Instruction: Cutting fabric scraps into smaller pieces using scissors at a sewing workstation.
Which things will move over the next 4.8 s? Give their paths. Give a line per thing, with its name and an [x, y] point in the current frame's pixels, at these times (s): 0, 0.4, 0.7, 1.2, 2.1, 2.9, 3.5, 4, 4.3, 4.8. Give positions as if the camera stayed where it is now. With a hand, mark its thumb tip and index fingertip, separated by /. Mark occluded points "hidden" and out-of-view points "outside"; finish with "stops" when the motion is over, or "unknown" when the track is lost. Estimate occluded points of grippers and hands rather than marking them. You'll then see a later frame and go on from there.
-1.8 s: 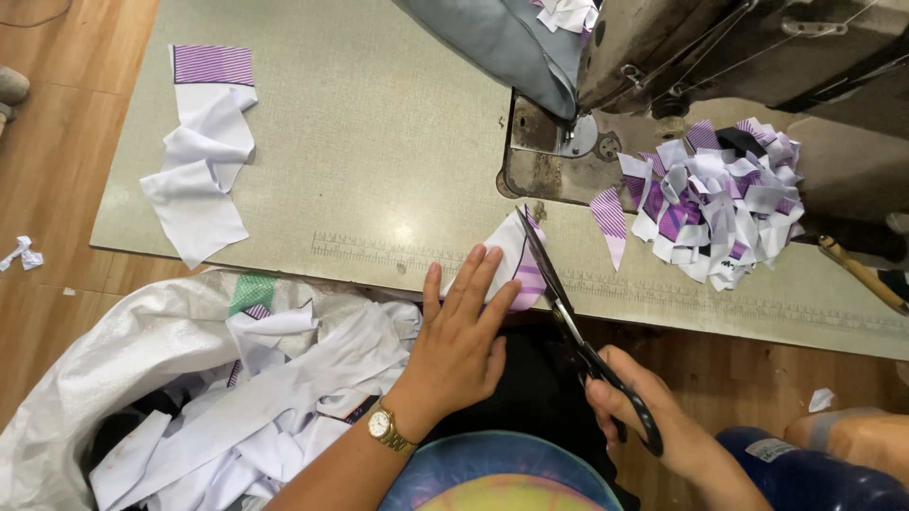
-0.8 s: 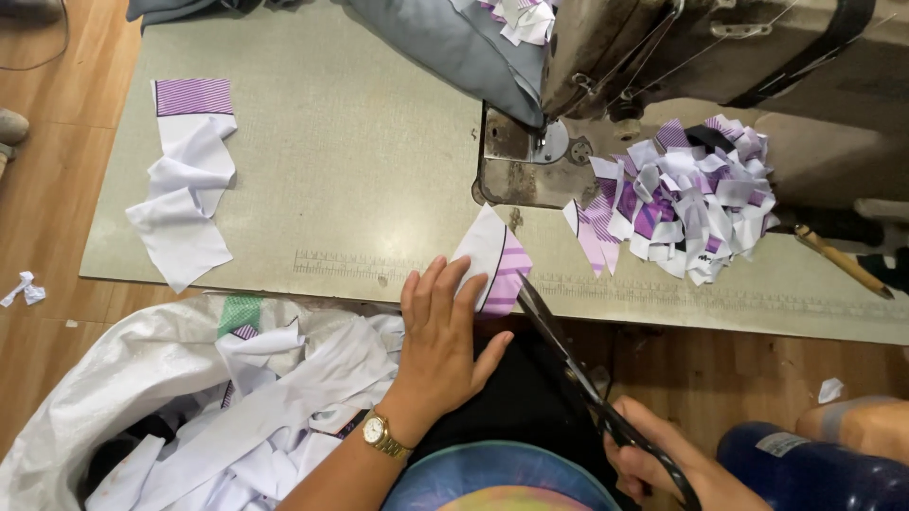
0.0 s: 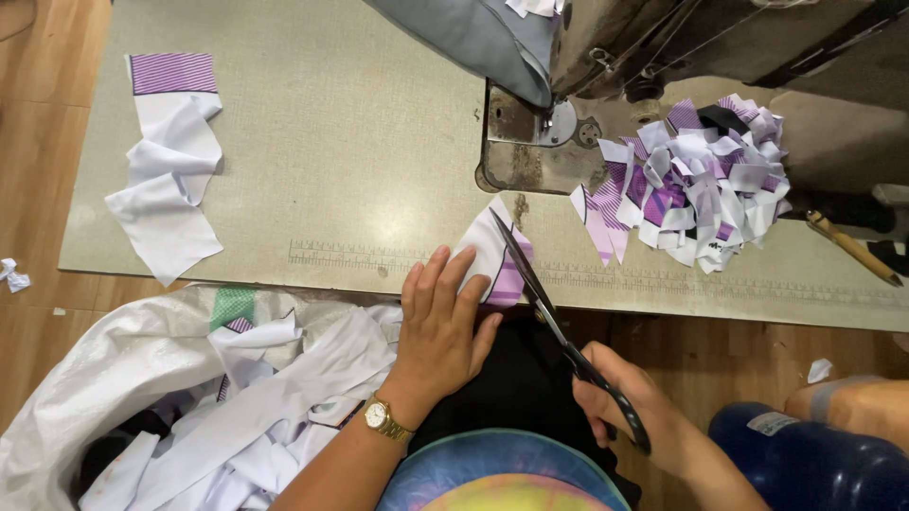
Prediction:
black scissors: [562, 338] [559, 325] [554, 311] [628, 352] [577, 389] [566, 350] [551, 322] [607, 301] [698, 271] [594, 367]
white fabric strip with purple side band: [487, 258] [490, 257] [492, 257] [487, 244] [475, 241] [487, 251] [488, 255] [483, 258] [489, 255] [488, 245]
pile of small white and purple fabric scraps: [696, 182] [696, 182] [696, 182] [696, 182] [696, 182] [696, 182] [696, 182] [696, 182] [727, 180] [710, 179]
left hand: [498, 313]/[486, 281] [502, 319]/[486, 282] [500, 320]/[486, 284] [495, 283]/[493, 244] [485, 283]/[456, 235] [494, 295]/[470, 249] [492, 295]/[472, 252] [485, 296]/[471, 248] [482, 290]/[473, 260] [490, 292]/[474, 250]
right hand: [570, 383]/[590, 400] [569, 375]/[595, 385] [560, 360]/[588, 372] [643, 404]/[644, 416] [622, 447]/[601, 456] [571, 405]/[589, 414] [560, 371]/[585, 386] [609, 342]/[620, 358] [694, 307]/[709, 330] [633, 432]/[617, 423]

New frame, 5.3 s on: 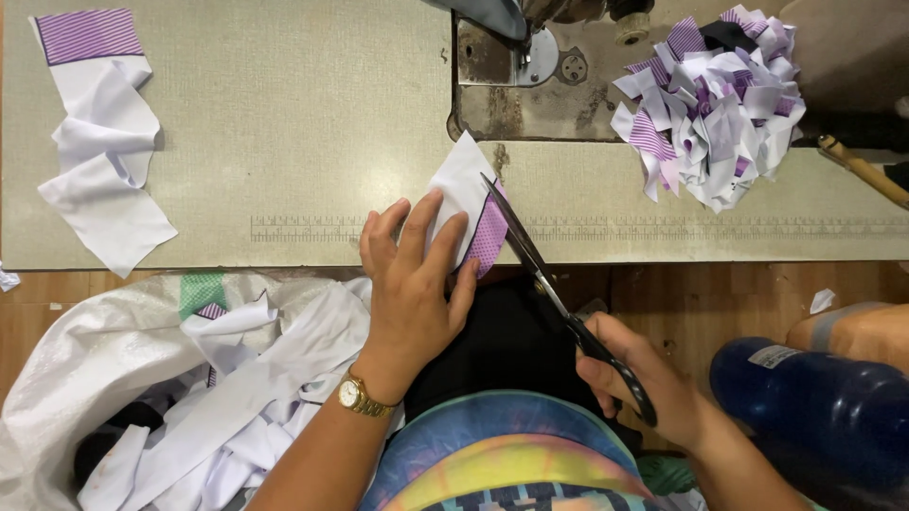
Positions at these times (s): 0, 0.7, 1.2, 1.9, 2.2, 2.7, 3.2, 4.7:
black scissors: [558, 302] [547, 277] [546, 263] [613, 309] [580, 301] [581, 302] [574, 288] [581, 308]
white fabric strip with purple side band: [467, 207] [472, 215] [474, 217] [478, 196] [481, 205] [480, 209] [483, 219] [477, 213]
narrow white offcut with purple tip: hidden hidden [497, 176] [622, 175] stops
left hand: [475, 258]/[463, 220] [482, 276]/[471, 233] [475, 279]/[469, 234] [480, 269]/[482, 221] [481, 280]/[483, 235] [476, 285]/[482, 245] [472, 290]/[480, 252] [466, 305]/[483, 252]
right hand: [578, 362]/[587, 368] [564, 336]/[582, 345] [560, 314]/[576, 329] [647, 370]/[633, 375] [601, 360]/[611, 369] [600, 359]/[612, 367] [589, 342]/[614, 352] [600, 363]/[625, 370]

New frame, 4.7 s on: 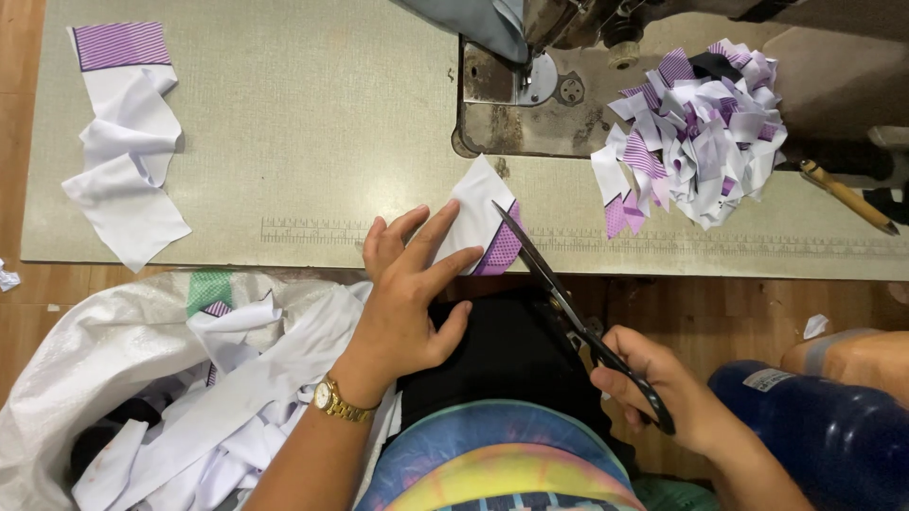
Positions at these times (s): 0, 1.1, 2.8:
black scissors: [575, 318] [553, 278] [593, 265]
white fabric strip with purple side band: [477, 221] [484, 229] [465, 185]
left hand: [465, 309]/[482, 258] [464, 314]/[480, 265] [455, 244]/[457, 204]
right hand: [593, 371]/[617, 380] [569, 331]/[596, 337] [622, 331]/[611, 329]

